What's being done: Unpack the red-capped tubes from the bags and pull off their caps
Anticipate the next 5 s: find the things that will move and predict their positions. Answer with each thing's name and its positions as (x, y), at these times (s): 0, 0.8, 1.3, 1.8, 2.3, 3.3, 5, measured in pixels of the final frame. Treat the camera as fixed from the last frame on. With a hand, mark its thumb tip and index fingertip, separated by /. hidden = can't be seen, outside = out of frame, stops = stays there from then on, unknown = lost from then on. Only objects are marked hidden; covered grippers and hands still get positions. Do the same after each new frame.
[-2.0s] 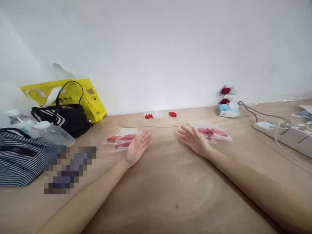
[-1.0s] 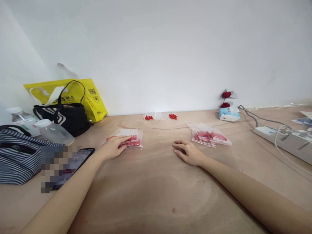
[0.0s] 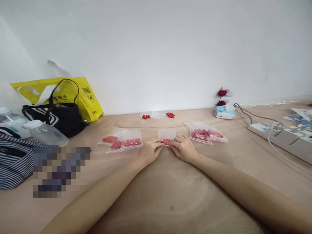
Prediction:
clear zip bag: (167, 136) (164, 139) (164, 138) (165, 137) (168, 136) (167, 138) (164, 148)
left hand: (163, 147)/(167, 146) (163, 149)/(164, 152) (164, 150)/(165, 147) (163, 145)/(159, 146) (166, 139)/(165, 143) (162, 147)/(163, 153) (161, 151)/(165, 146)
right hand: (169, 146)/(169, 148) (168, 149)/(170, 151) (167, 147)/(167, 150) (168, 144)/(169, 148) (168, 144)/(167, 147) (169, 140)/(168, 146) (169, 156)/(172, 151)

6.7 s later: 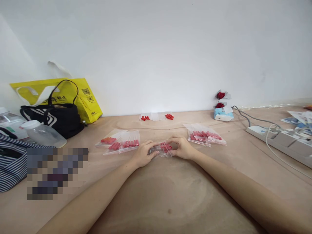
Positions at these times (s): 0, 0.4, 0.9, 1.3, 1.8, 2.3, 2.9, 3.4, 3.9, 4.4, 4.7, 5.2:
bunch of red-capped tubes: (165, 147) (165, 146) (167, 146) (172, 144) (184, 128) (174, 132) (175, 136) stops
right hand: (169, 153)/(166, 147) (169, 151)/(167, 147) (168, 151)/(168, 149) (171, 151)/(169, 144) (184, 129)/(184, 128) (176, 138)/(172, 139) (175, 142)/(172, 137) (179, 140)/(174, 136) (173, 142)/(173, 142) (165, 155)/(167, 149) (165, 157)/(166, 152) (172, 152)/(169, 151)

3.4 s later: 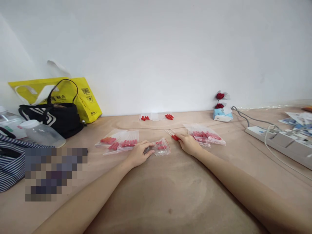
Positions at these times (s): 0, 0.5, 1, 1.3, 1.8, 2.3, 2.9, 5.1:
clear zip bag: (158, 148) (160, 150) (161, 151) (161, 152) (162, 152) (163, 152) (164, 152) (122, 136)
bunch of red-capped tubes: hidden hidden (164, 149) (164, 150) (169, 147) (177, 146) (184, 128) (180, 136)
left hand: (154, 151)/(156, 147) (155, 152)/(157, 147) (158, 155)/(161, 148) (158, 155)/(160, 147) (158, 156)/(160, 147) stops
right hand: (179, 140)/(174, 137) (173, 142)/(173, 142) (165, 155)/(167, 149) (165, 157)/(166, 153) (172, 152)/(169, 151) (174, 150)/(174, 147) (186, 126)/(187, 127) (178, 140)/(177, 136)

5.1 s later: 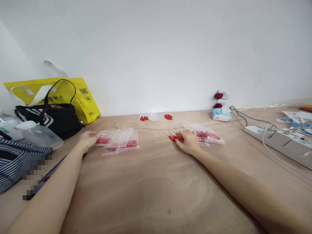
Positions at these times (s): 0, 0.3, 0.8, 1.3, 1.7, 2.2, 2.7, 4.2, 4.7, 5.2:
clear zip bag: hidden (96, 122) (149, 143) (152, 144) (155, 145) (156, 144) (156, 145) (156, 143) (158, 145) (162, 150)
right hand: (177, 140)/(176, 136) (173, 138)/(176, 138) (173, 140)/(174, 138) (174, 137)/(177, 137) (164, 158)/(164, 149) (166, 152)/(167, 154) (165, 156)/(164, 157) (162, 155)/(161, 158) (166, 158)/(167, 158) (168, 155)/(166, 146)

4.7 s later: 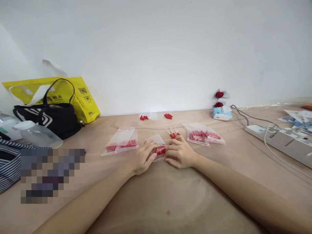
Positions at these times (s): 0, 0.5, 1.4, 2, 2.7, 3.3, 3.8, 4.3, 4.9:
clear zip bag: (157, 146) (162, 150) (160, 151) (160, 151) (159, 151) (160, 151) (158, 153) (159, 152) (161, 155)
bunch of red-capped tubes: hidden hidden (164, 148) (169, 147) (173, 140) (166, 131) (164, 133) (163, 136) (163, 136)
left hand: (154, 153)/(158, 149) (156, 154)/(160, 148) (157, 154)/(157, 148) (156, 155)/(156, 148) (153, 154)/(154, 148) (153, 157)/(154, 151) (147, 156)/(147, 156) (153, 153)/(156, 145) (154, 156)/(158, 149)
right hand: (166, 158)/(167, 157) (167, 155)/(165, 146) (169, 155)/(168, 151) (172, 154)/(172, 150) (176, 142)/(175, 138) (167, 131)/(163, 131) (162, 137)/(164, 138) (170, 150)/(169, 151) (164, 156)/(169, 154)

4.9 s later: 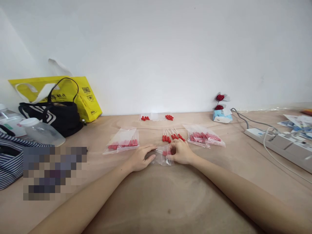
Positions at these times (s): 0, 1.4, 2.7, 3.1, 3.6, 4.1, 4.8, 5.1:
clear zip bag: (122, 136) (122, 136) (121, 137) (110, 136) (110, 136) (108, 138) stops
clear zip bag: (161, 155) (154, 158) (125, 136) (111, 135) (111, 135) (110, 136) stops
clear zip bag: (130, 140) (130, 140) (130, 140) (132, 139) (142, 147) (158, 156) stops
bunch of red-capped tubes: (164, 153) (170, 139) stops
left hand: (155, 156)/(159, 149) (150, 154)/(147, 152) (122, 138)/(116, 134) (105, 139)/(98, 134) (109, 136)/(106, 134) (166, 166)/(170, 150) (165, 164)/(166, 150) (165, 164)/(166, 150)
right hand: (165, 156)/(170, 154) (172, 138)/(168, 138) (161, 162)/(159, 160) (141, 151)/(141, 149) (156, 149)/(153, 151) (175, 155)/(172, 153) (174, 157)/(170, 155) (175, 157)/(169, 156)

